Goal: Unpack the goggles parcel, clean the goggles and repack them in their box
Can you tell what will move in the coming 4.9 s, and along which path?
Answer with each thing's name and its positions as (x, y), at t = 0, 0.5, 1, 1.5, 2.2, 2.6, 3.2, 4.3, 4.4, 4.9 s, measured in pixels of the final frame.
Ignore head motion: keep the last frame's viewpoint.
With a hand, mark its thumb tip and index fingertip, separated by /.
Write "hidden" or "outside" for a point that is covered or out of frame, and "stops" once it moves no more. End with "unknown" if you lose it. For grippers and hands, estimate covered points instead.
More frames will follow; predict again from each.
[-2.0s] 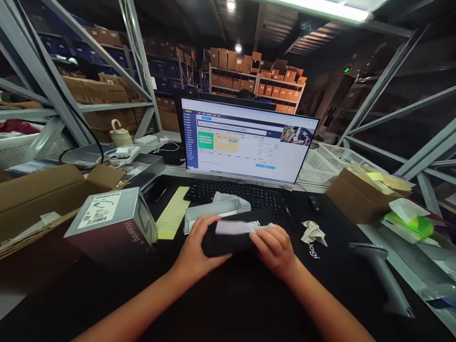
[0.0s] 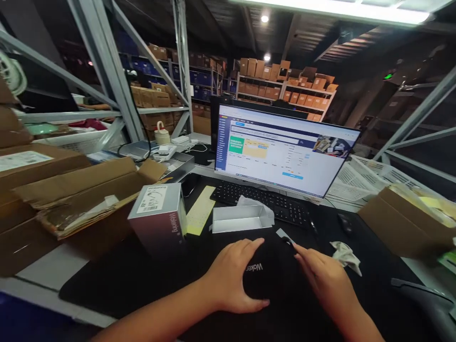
black zippered goggles case: (269, 267) (268, 258) (249, 245) (256, 245) (264, 267) (272, 272) (268, 270) stops
white paper strip: (286, 238) (312, 238) stops
grey drawstring pouch: hidden hidden hidden (261, 244) (272, 256) (322, 240) (281, 282) (250, 229) (252, 226) (249, 243)
black-framed clear goggles: hidden hidden hidden hidden hidden hidden hidden hidden (282, 217) (324, 217)
left hand: (263, 308)/(263, 242) (273, 278)/(255, 225) (237, 224)/(251, 226) (256, 269)/(259, 252) (273, 287)/(268, 288) (277, 288)/(278, 310) (255, 273)/(258, 232) (246, 242)/(239, 229) (246, 243)/(239, 228) (233, 251)/(241, 219)

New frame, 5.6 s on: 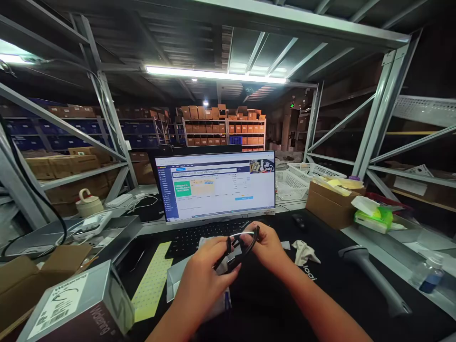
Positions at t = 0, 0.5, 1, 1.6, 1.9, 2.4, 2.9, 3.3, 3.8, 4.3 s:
black-framed clear goggles: (237, 253) (218, 250) (223, 238) (213, 226) (225, 237) (228, 251) (225, 254) (226, 254) (223, 248) (219, 241)
light grey cleaning cloth: (305, 253) (305, 253) (305, 253) (305, 253) (305, 253) (305, 253) (305, 253) (302, 247) (284, 230) (227, 249)
left hand: (235, 261)/(237, 251) (223, 244)/(219, 248) (225, 255)/(222, 246) (220, 242)/(215, 238) (215, 235)/(225, 238) (218, 260)/(222, 237) (218, 257)/(221, 245) (217, 257)/(221, 244) (216, 253)/(219, 240) (212, 252)/(211, 223)
right hand: (242, 233)/(246, 240) (235, 247)/(230, 239) (236, 245)/(230, 233) (238, 259)/(230, 245) (245, 238)/(243, 240) (248, 240)/(246, 248) (303, 238)/(304, 233) (302, 245)/(305, 243) (283, 221)/(289, 227) (227, 265)/(219, 259)

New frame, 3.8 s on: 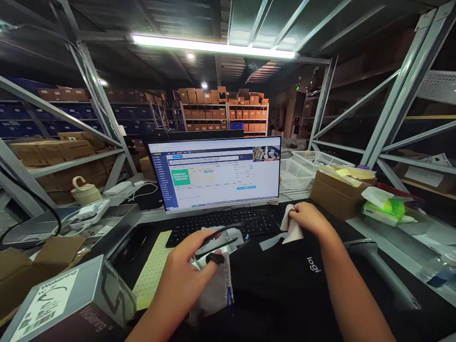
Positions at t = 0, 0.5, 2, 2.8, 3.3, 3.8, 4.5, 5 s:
black-framed clear goggles: (224, 243) (221, 236) (229, 231) (235, 241) (235, 242) (238, 243) (230, 239) (234, 243)
light grey cleaning cloth: (291, 224) (226, 252) (230, 238) (229, 256) (240, 245) (249, 248) (236, 259) (238, 270)
left hand: (217, 249)/(220, 234) (213, 248)/(212, 216) (218, 246)/(217, 218) (225, 257)/(228, 231) (228, 259)/(229, 229) (230, 261)/(232, 231) (227, 257)/(228, 232) (231, 262)/(231, 234)
right hand: (288, 212)/(294, 219) (229, 265)/(221, 255) (254, 222)/(242, 221) (231, 260)/(249, 263) (237, 242)/(256, 254) (240, 250)/(253, 258) (233, 262)/(252, 272) (241, 262)/(257, 279)

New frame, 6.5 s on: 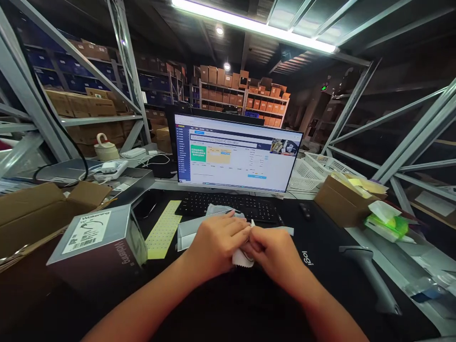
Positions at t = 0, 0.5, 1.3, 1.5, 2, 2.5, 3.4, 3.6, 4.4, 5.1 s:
black-framed clear goggles: (244, 247) (244, 245) (231, 218) (231, 210) (250, 224) (249, 218) (240, 216) (242, 218) (248, 221) (258, 230)
light grey cleaning cloth: (244, 256) (243, 259) (311, 204) (291, 217) (257, 231) (255, 223) (270, 218) (247, 238) (255, 230) (270, 232)
left hand: (246, 244)/(253, 238) (246, 242)/(252, 237) (219, 214)/(222, 204) (220, 214)/(223, 200) (243, 240)/(249, 217) (241, 231)/(247, 211) (229, 226)/(238, 201) (235, 228)/(238, 203) (243, 236)/(246, 213) (245, 241)/(258, 220)
right hand: (244, 246)/(265, 254) (244, 246)/(268, 253) (310, 196)/(312, 201) (290, 211)/(294, 223) (256, 235)/(274, 239) (253, 227)/(272, 234) (284, 219)/(285, 230) (252, 234)/(262, 250) (253, 227)/(271, 239) (266, 229)/(285, 235)

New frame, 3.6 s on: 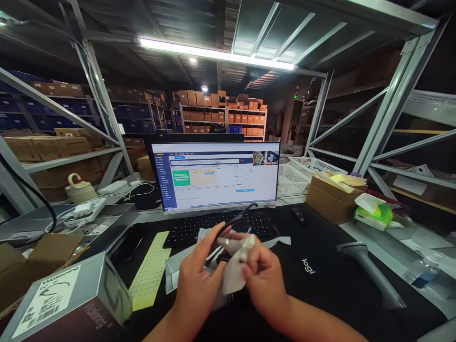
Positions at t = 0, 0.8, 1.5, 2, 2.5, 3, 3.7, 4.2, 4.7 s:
black-framed clear goggles: (229, 241) (237, 243) (248, 251) (230, 246) (238, 257) (244, 270) (235, 281) (242, 269) (237, 273)
light grey cleaning cloth: (237, 263) (245, 252) (259, 251) (300, 213) (284, 235) (266, 270) (242, 275) (266, 270) (266, 280)
left hand: (225, 254)/(224, 226) (235, 260)/(234, 234) (237, 265)/(246, 240) (214, 249)/(228, 228) (224, 258)/(237, 240) (216, 263)/(238, 244) (236, 261)/(242, 257) (229, 262)/(237, 249) (220, 259)/(232, 245)
right hand: (241, 259)/(255, 273) (242, 250)/(263, 258) (254, 249)/(276, 250) (297, 213)/(316, 226) (289, 233)/(299, 237) (269, 266)/(275, 269) (253, 267)/(256, 273) (262, 269)/(267, 262) (268, 278)/(279, 274)

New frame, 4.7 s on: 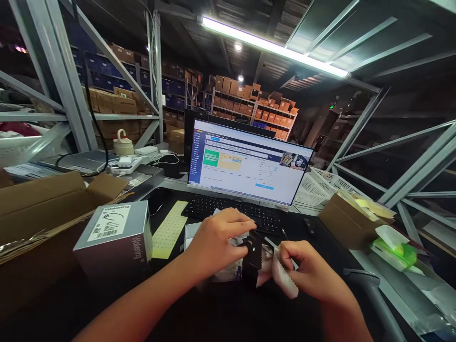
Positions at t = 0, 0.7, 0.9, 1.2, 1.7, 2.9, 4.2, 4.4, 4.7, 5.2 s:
black-framed clear goggles: (255, 256) (251, 262) (246, 264) (252, 262) (262, 224) (268, 243) (258, 254) (253, 264) (263, 269) (261, 275)
light grey cleaning cloth: (280, 272) (265, 281) (255, 272) (264, 279) (267, 245) (284, 234) (284, 244) (262, 273) (291, 287) (281, 294)
left hand: (242, 239)/(257, 230) (243, 245)/(257, 245) (252, 247)/(261, 250) (244, 245)/(259, 248) (246, 246)/(255, 220) (261, 249)/(261, 250) (248, 254)/(253, 262) (249, 259)/(253, 269) (250, 262)/(250, 271) (256, 269)/(254, 280)
right hand: (281, 271)/(295, 270) (273, 274)/(288, 279) (267, 266)/(280, 274) (269, 273)/(283, 279) (269, 251)/(280, 253) (286, 232)/(298, 234) (284, 243)/(302, 248) (255, 267)/(279, 268) (280, 280)/(302, 269) (270, 287)/(295, 285)

